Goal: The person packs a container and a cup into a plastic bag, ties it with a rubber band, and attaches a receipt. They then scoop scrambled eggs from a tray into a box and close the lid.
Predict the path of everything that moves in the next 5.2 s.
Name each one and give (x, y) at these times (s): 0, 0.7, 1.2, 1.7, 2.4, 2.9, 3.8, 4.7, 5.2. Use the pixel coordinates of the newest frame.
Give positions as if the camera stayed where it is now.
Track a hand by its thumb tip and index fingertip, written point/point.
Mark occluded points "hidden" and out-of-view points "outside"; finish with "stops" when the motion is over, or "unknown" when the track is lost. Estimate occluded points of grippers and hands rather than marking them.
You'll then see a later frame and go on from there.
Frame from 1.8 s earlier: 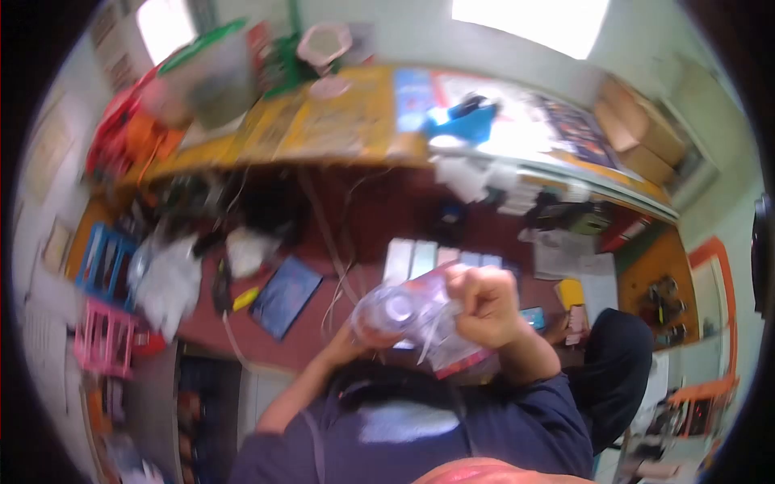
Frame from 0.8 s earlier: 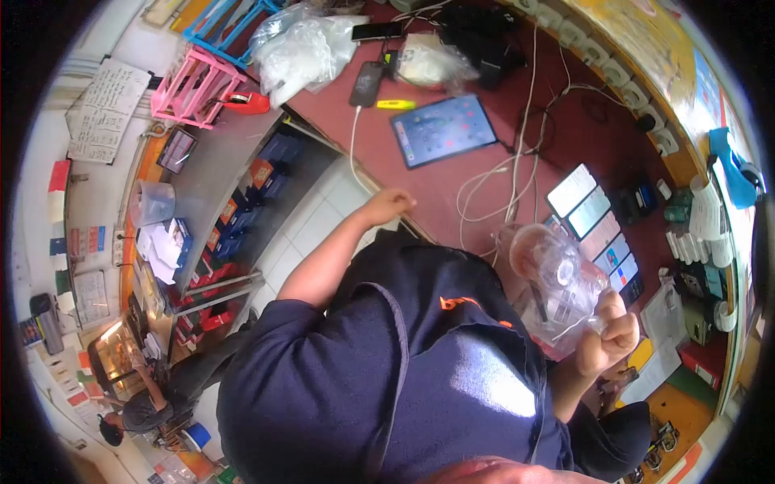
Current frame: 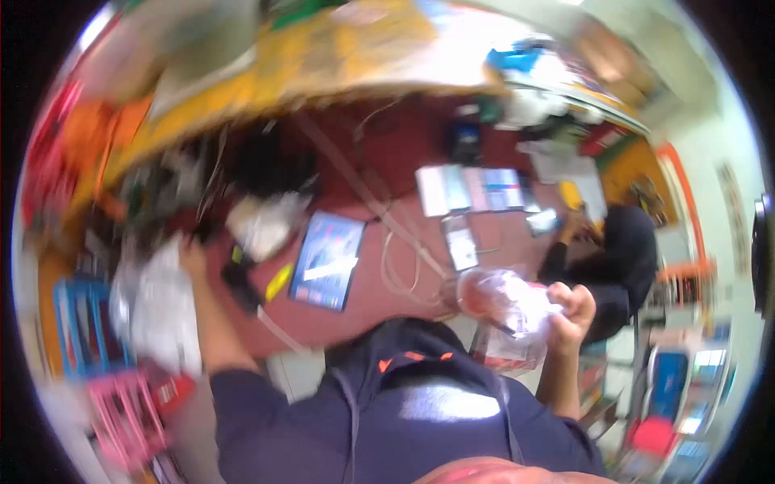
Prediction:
clear plastic bag with cup and food box: (509, 315) (652, 104) (577, 33) (562, 16) (531, 12) hidden hidden hidden hidden
small white paper slip: hidden hidden outside outside (496, 128) hidden hidden hidden hidden
left hand: (195, 233)/(190, 232) (417, 76)/(412, 63) outside outside (448, 85)/(458, 103) (476, 336)/(402, 316) (310, 448)/(316, 441) outside outside

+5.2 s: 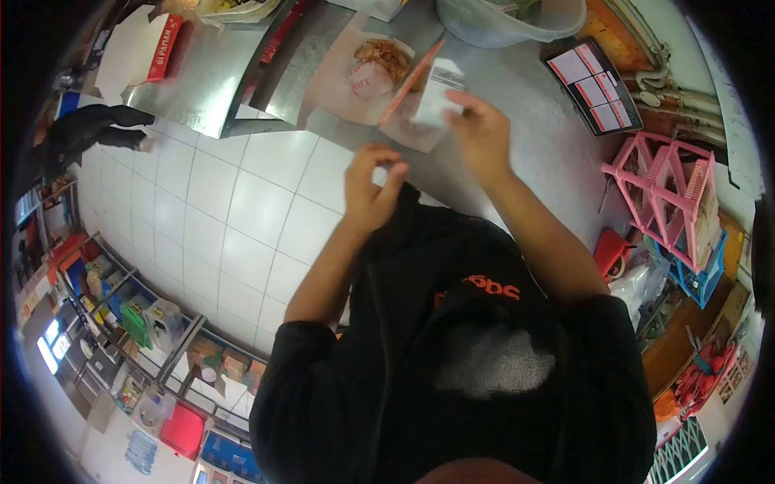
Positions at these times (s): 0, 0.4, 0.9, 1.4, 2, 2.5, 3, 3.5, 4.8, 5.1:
printed order receipt: (438, 94) (535, 208) (529, 254) (500, 206) (450, 191) (242, 210) (210, 207) (203, 205) (490, 193) (534, 240)
packet of crispy spinach: hidden hidden hidden hidden hidden (564, 13) (344, 95) stops
left hand: (404, 162)/(395, 152) (552, 332)/(565, 194) (473, 467)/(516, 206) (420, 463)/(472, 126) (375, 384)/(400, 139) (187, 292)/(190, 193) (168, 260)/(176, 191) (158, 259)/(175, 190) (535, 261)/(501, 167) (578, 291)/(544, 220)
right hand: (443, 111)/(444, 90) (568, 266)/(590, 181) (523, 39)/(521, 15) (526, 47)/(523, 26) (498, 34)/(489, 13) outside (449, 10)/outside outside (702, 188)/(702, 184) (728, 208)/(727, 202)

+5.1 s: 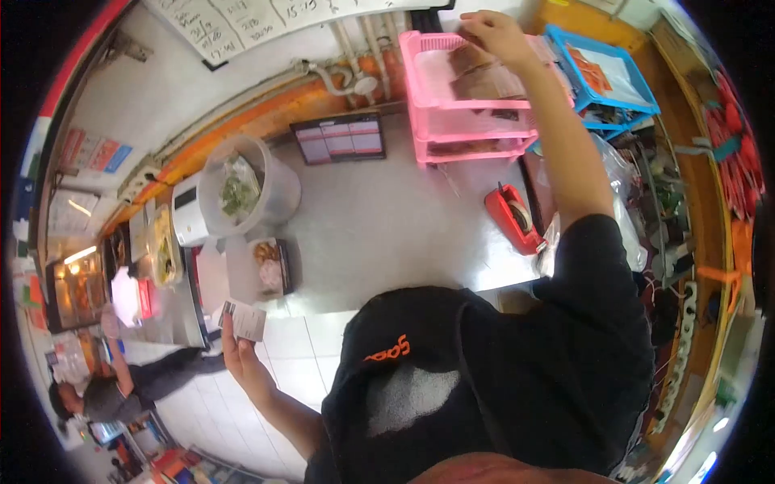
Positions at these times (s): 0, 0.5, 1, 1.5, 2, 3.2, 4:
printed order receipt: (245, 321) (241, 350) (205, 408) (157, 367) hidden (149, 301) (146, 301)
black serving spoon: (170, 267) (170, 267) (170, 267) (170, 267) (170, 267) (172, 317) (176, 300)
clear tray of scrambled eggs: (165, 246) (165, 246) (165, 246) (165, 246) (165, 246) (172, 289) (171, 292)
small sauce sachets: (475, 29) (456, 30) (220, 272) hidden hidden hidden hidden
left hand: (239, 333)/(229, 312) (245, 363)/(225, 345) (211, 417)/(198, 404) (160, 374)/(152, 360) (154, 269)/(139, 269) (151, 309)/(153, 296) (151, 309)/(147, 296)
right hand: (465, 23)/(462, 23) (473, 32)/(469, 29) (222, 276)/(217, 267) (205, 285)/(200, 278) (166, 267)/(167, 260) (172, 322)/(173, 320) (174, 302)/(176, 299)

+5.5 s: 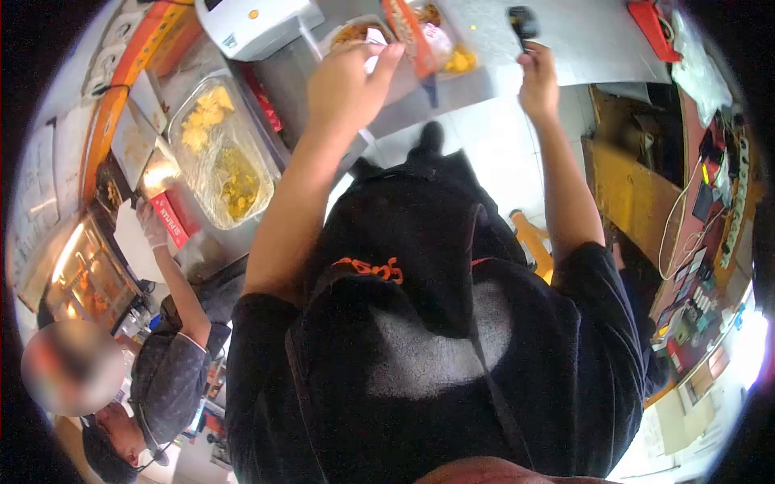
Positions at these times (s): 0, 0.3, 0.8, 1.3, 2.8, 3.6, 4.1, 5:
printed order receipt: (374, 46) (174, 189) (183, 179) (183, 183) (176, 232) (276, 244) (245, 245) (230, 262)
black serving spoon: (524, 28) (498, 22) (228, 157) hidden (401, 66) (258, 169) (261, 201) (375, 62)
clear tray of scrambled eggs: (222, 150) (222, 150) (219, 154) (216, 162) (219, 173) (219, 173) (223, 174) (225, 165)
left hand: (395, 52)/(375, 57) (200, 175)/(171, 176) (203, 182)/(178, 177) (200, 186)/(175, 179) (188, 231)/(170, 232) (270, 247)/(260, 240) (238, 243)/(232, 234) (252, 245)/(228, 259)
right hand: (527, 53)/(522, 42) (504, 48)/(497, 37) (228, 183)/(225, 168) (219, 177)/(224, 163) (410, 87)/(411, 74) (275, 178)/(266, 170) (257, 200)/(256, 195) (381, 102)/(369, 87)

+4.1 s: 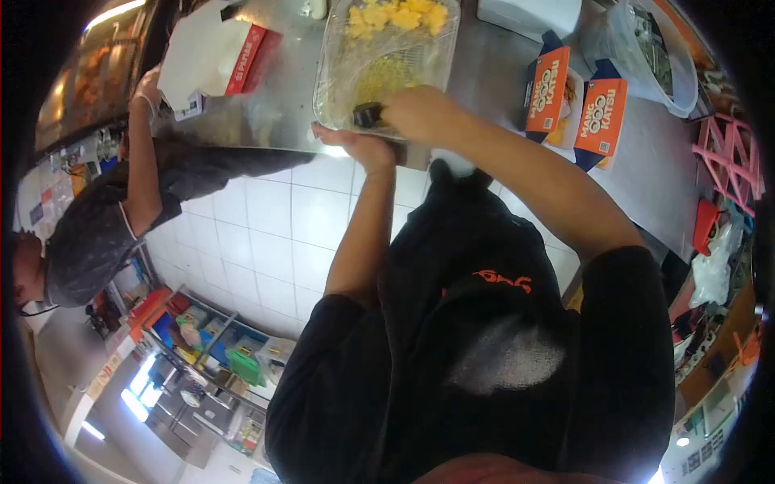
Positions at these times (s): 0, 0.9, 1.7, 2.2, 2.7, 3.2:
printed order receipt: (332, 142) (313, 143) (352, 203) (424, 199) (492, 117) hidden
black serving spoon: (372, 116) (590, 121) (524, 133) (384, 71) stops
left hand: (336, 133)/(318, 121) (358, 147)/(308, 139) (332, 188)/(330, 169) (421, 212)/(432, 191) (497, 96)/(498, 97) (553, 63)/(550, 70)
right hand: (402, 112)/(400, 108) (589, 152)/(590, 136) (552, 167)/(556, 150) (508, 174)/(505, 148) (593, 293)/(587, 283) (626, 260)/(624, 257)

